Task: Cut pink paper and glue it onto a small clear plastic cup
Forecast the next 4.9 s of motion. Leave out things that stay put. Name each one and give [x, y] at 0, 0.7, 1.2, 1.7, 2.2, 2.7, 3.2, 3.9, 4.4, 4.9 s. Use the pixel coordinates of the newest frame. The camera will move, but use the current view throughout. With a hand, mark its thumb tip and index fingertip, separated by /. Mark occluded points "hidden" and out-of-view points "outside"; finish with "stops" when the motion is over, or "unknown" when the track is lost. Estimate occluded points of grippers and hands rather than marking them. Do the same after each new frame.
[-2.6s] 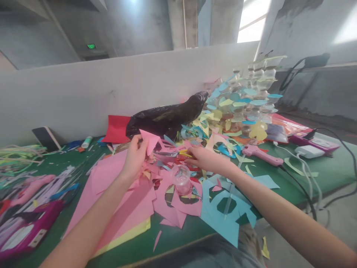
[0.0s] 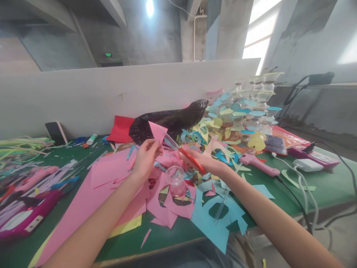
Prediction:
folded pink paper piece: [158, 133] [158, 134] [157, 133] [161, 135] [162, 135] [162, 137] [164, 137] [166, 140] [168, 143] [159, 146]
red and yellow scissors: [183, 153] [181, 156] [181, 155] [181, 155] [181, 155] [180, 155] [179, 154] [180, 155] [180, 154] [193, 144]
left hand: [162, 141]/[158, 143] [163, 141]/[158, 144] [163, 142]/[159, 145] [166, 144]/[163, 148] [164, 142]/[161, 145] [165, 143]/[162, 147] [166, 144]/[165, 147] [165, 144]/[163, 146] [167, 145]/[163, 149] [162, 150]/[158, 147]
right hand: [176, 160]/[186, 162] [177, 165]/[184, 164] [173, 161]/[185, 166] [173, 160]/[186, 166] [173, 161]/[185, 165] [172, 161]/[185, 165] [172, 160]/[184, 164] [172, 160]/[184, 165] [172, 158]/[187, 165] [183, 143]/[195, 156]

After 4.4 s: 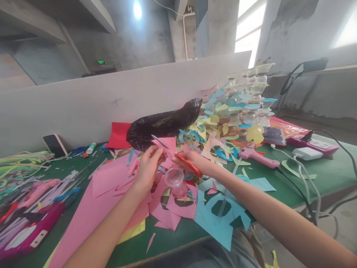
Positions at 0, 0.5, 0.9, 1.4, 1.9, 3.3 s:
folded pink paper piece: [166, 145] [156, 149] [185, 148] [160, 150] [164, 152] [170, 139]
red and yellow scissors: [177, 156] [190, 144] [191, 143] [186, 155] [184, 156] hidden
left hand: [164, 147]/[161, 152] [160, 153]/[156, 150] [186, 153]/[184, 153] [159, 152]/[158, 154] [159, 155]/[159, 158] [161, 138]/[158, 144]
right hand: [170, 160]/[186, 166] [180, 144]/[193, 155] [182, 143]/[194, 154] [192, 158]/[194, 149] [160, 152]/[161, 155] [172, 127]/[181, 139]

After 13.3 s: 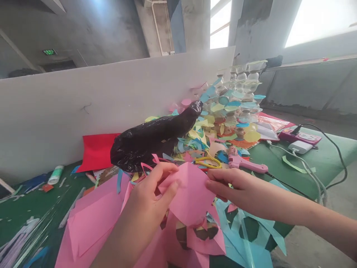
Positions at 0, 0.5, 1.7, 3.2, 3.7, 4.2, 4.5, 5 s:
folded pink paper piece: [190, 194] [192, 207] [195, 237] [204, 208] [198, 209] [160, 180] [142, 167] [149, 169]
red and yellow scissors: [204, 164] [204, 164] [204, 164] [204, 164] [201, 158] [198, 155] [200, 154] [198, 156]
left hand: [178, 178]/[179, 176] [176, 189]/[177, 195] [142, 181]/[151, 184] [196, 199]/[192, 191] [192, 200]/[183, 186] unknown
right hand: [203, 180]/[220, 197] [203, 188]/[220, 201] outside/[168, 204] [211, 167]/[208, 168] [202, 170]/[203, 164] [197, 167]/[201, 165] [192, 176]/[202, 169] [191, 184]/[201, 178]

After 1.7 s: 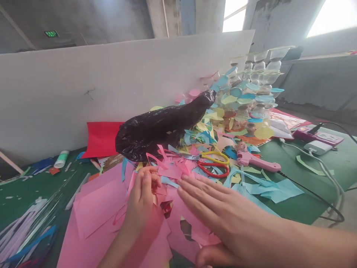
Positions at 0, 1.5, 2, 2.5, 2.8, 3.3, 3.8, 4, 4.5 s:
folded pink paper piece: [204, 231] [213, 202] [206, 203] [166, 171] [147, 155] [155, 158] [157, 159] stops
red and yellow scissors: [206, 162] [206, 162] [204, 158] [199, 154] [202, 157] [202, 160] [200, 164] [199, 166] [201, 163]
left hand: [148, 170]/[156, 174] [206, 192]/[199, 184] [201, 192]/[190, 178] unknown
right hand: outside/[175, 195] [219, 160]/[215, 162] [208, 163]/[209, 157] [203, 159]/[207, 158] [200, 168]/[209, 163] [199, 177]/[209, 171] [200, 180]/[211, 173] stops

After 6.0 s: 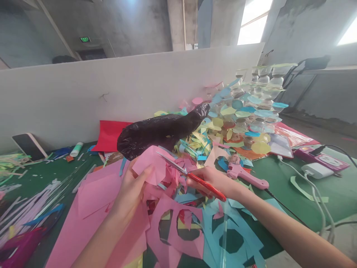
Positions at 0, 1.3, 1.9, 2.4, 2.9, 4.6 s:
left hand: [155, 163]/[148, 153] [159, 167]/[157, 163] [156, 164]/[154, 157] [155, 165]/[151, 156] [158, 168]/[155, 160] unknown

